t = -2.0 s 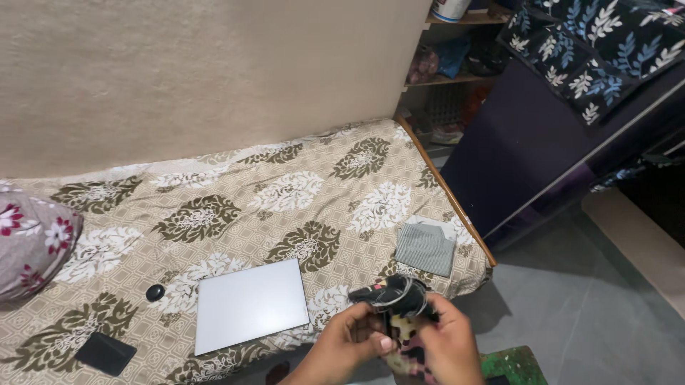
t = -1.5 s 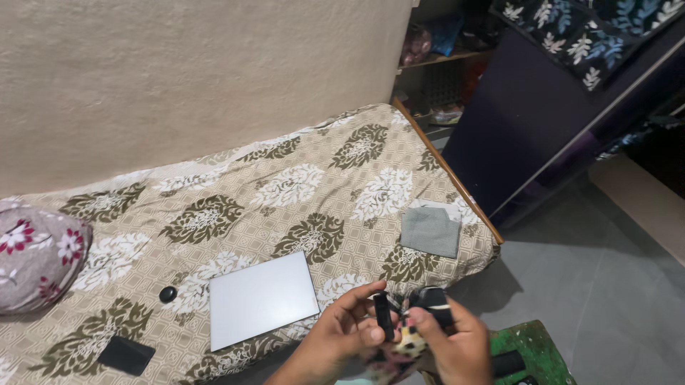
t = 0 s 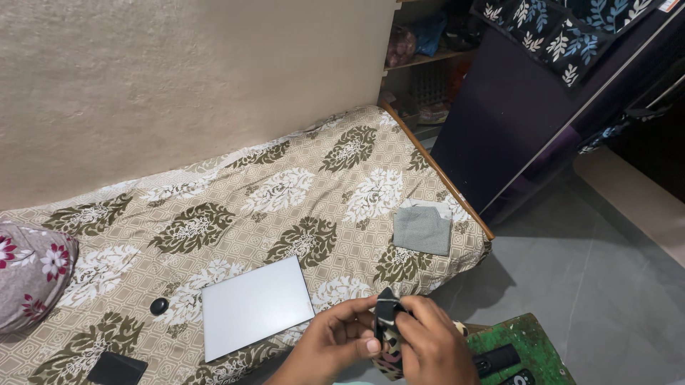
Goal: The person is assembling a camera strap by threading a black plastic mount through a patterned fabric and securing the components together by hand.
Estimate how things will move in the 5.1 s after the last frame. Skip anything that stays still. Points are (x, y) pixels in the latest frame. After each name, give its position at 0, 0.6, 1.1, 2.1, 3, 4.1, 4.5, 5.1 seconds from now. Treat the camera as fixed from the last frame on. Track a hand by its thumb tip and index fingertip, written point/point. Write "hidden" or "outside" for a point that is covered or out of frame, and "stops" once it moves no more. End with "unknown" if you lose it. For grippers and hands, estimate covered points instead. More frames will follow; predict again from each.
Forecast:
black and pink patterned cloth: (390, 332) (387, 325) (389, 322) (405, 270) (394, 284) (385, 309) (388, 308) (380, 315)
small black plastic mount: (378, 326) (378, 325) (380, 321) (393, 285) (382, 290) (376, 308) (378, 314) (369, 298)
left hand: (375, 343)/(384, 304) (375, 338)/(384, 301) (378, 335)/(385, 299) (389, 291)/(395, 258) (378, 300)/(388, 266) (372, 328)/(377, 288) (375, 332)/(381, 291) (364, 322)/(371, 283)
right hand: (405, 336)/(395, 314) (404, 334)/(391, 310) (401, 327)/(393, 309) (408, 284)/(402, 268) (404, 303)/(400, 287) (401, 335)/(390, 314) (405, 323)/(399, 310) (402, 341)/(391, 324)

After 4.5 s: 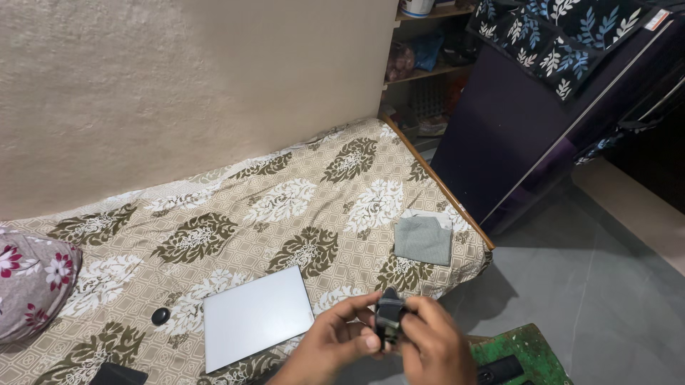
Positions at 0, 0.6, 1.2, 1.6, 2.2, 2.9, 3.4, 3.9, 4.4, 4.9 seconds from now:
small black plastic mount: (379, 323) (370, 307) (371, 312) (367, 306) (371, 313) (374, 323) (366, 303) (378, 323) (368, 304) (373, 319)
left hand: (377, 341)/(382, 300) (366, 331)/(372, 292) (370, 334)/(374, 294) (364, 331)/(368, 291) (370, 332)/(373, 293) (371, 335)/(374, 292) (362, 325)/(364, 287) (376, 337)/(381, 296) (367, 329)/(368, 292) (371, 333)/(374, 292)
right hand: (406, 332)/(400, 319) (404, 351)/(392, 333) (404, 343)/(395, 329) (404, 350)/(392, 334) (403, 335)/(392, 321) (405, 336)/(394, 316) (397, 345)/(389, 329) (409, 334)/(402, 319) (403, 343)/(390, 323) (402, 339)/(396, 321)

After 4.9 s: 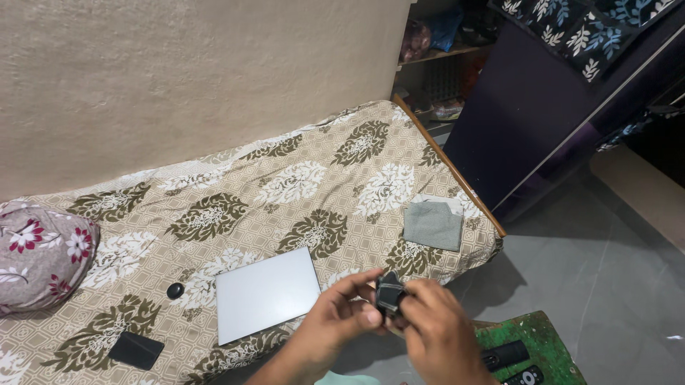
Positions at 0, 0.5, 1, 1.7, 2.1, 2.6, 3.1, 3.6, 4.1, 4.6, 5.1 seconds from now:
black and pink patterned cloth: (391, 296) (394, 301) (387, 300) (385, 285) (396, 291) (398, 295) (391, 280) (386, 280) (376, 306) (351, 281) (331, 328)
small black plastic mount: (380, 302) (384, 304) (375, 289) (372, 303) (384, 308) (383, 306) (379, 307) (377, 293) (365, 289) (343, 317) (320, 369)
left hand: (377, 315)/(381, 275) (384, 317)/(387, 276) (373, 312)/(375, 272) (365, 302)/(371, 297) (374, 311)/(380, 300) (375, 313)/(375, 305) (373, 311)/(373, 302) (366, 296)/(371, 288) (353, 290)/(358, 285) (334, 311)/(347, 302) (315, 358)/(316, 334)
right hand: (408, 322)/(402, 305) (412, 320)/(400, 301) (408, 323)/(398, 307) (394, 318)/(388, 300) (407, 317)/(402, 293) (396, 309)/(401, 304) (397, 314)/(394, 306) (386, 298)/(387, 294) (375, 291)/(375, 291) (359, 308)/(367, 301) (333, 378)/(331, 363)

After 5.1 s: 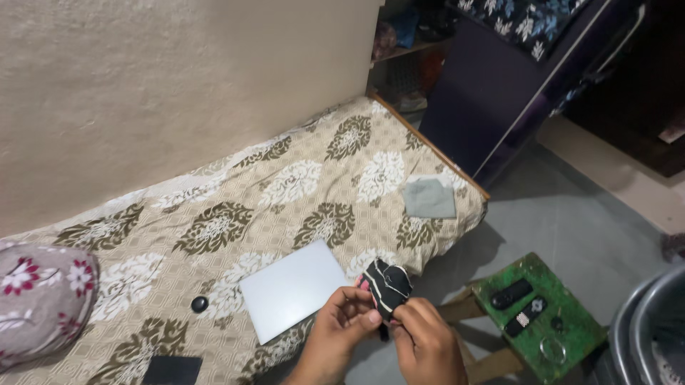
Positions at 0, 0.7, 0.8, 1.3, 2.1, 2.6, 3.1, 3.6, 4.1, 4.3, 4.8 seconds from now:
black and pink patterned cloth: (387, 287) (293, 363) (272, 366) (166, 363) outside (121, 377) outside outside outside outside outside
small black plastic mount: (382, 325) outside outside outside outside outside outside outside outside outside outside
left hand: (377, 316)/(370, 298) outside/(265, 363) outside/(246, 371) outside/(123, 384) outside outside outside outside outside outside outside
right hand: (398, 328)/(396, 313) outside outside/(276, 377) outside outside outside outside/(136, 383) outside outside outside outside

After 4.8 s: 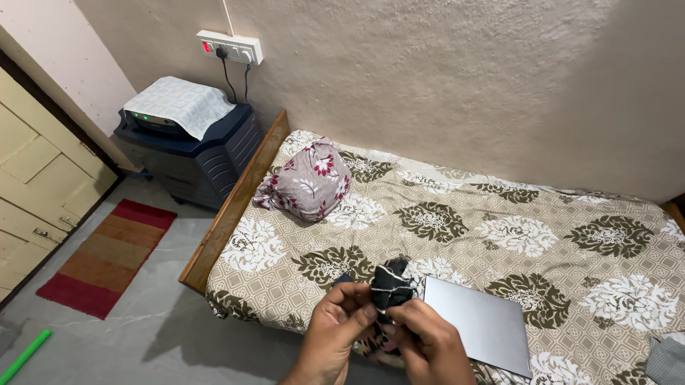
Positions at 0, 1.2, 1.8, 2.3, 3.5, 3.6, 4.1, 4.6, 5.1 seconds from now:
black and pink patterned cloth: (390, 297) (413, 313) (409, 297) (394, 340) (393, 369) (393, 369) (397, 372) (403, 369) (409, 372)
small black plastic mount: (381, 310) (374, 312) (376, 318) (353, 292) (395, 325) (395, 325) hidden hidden hidden
left hand: (371, 306)/(368, 292) (385, 319)/(385, 299) (386, 322)/(388, 306) (359, 297)/(361, 281) (392, 327)/(397, 310) (393, 327)/(397, 311) (389, 342)/(406, 320) (394, 351)/(410, 317) (402, 357)/(417, 319)
right hand: (390, 329)/(388, 314) (423, 309)/(413, 302) (408, 321)/(406, 306) (412, 320)/(404, 317) (398, 335)/(399, 336) (398, 335)/(401, 338) (401, 334)/(408, 342) (412, 334)/(407, 335) (418, 335)/(417, 338)

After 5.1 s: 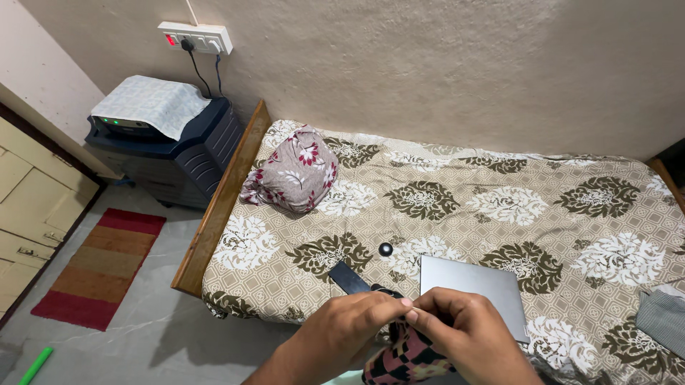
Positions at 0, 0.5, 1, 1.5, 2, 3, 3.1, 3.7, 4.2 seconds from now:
black and pink patterned cloth: (404, 353) (407, 352) (407, 353) (406, 355) (410, 352) (414, 343) (411, 340) (405, 338) (418, 301)
small black plastic mount: hidden (392, 309) (398, 317) (400, 315) (403, 312) (393, 304) (369, 289) (349, 269) (376, 279)
left hand: (395, 339)/(406, 302) (389, 317)/(398, 288) (394, 335)/(404, 306) (399, 327)/(405, 302) (401, 325)/(413, 289) (385, 313)/(390, 288) (376, 294)/(376, 271) (347, 273)/(342, 259) (373, 289)/(371, 263)
right hand: (411, 315)/(409, 319) (409, 314)/(408, 320) (416, 309)/(414, 316) (420, 310)/(412, 316) (422, 306)/(417, 314) (429, 304)/(423, 308) (429, 303)/(425, 309) (426, 304)/(421, 304) (429, 303)/(439, 256)

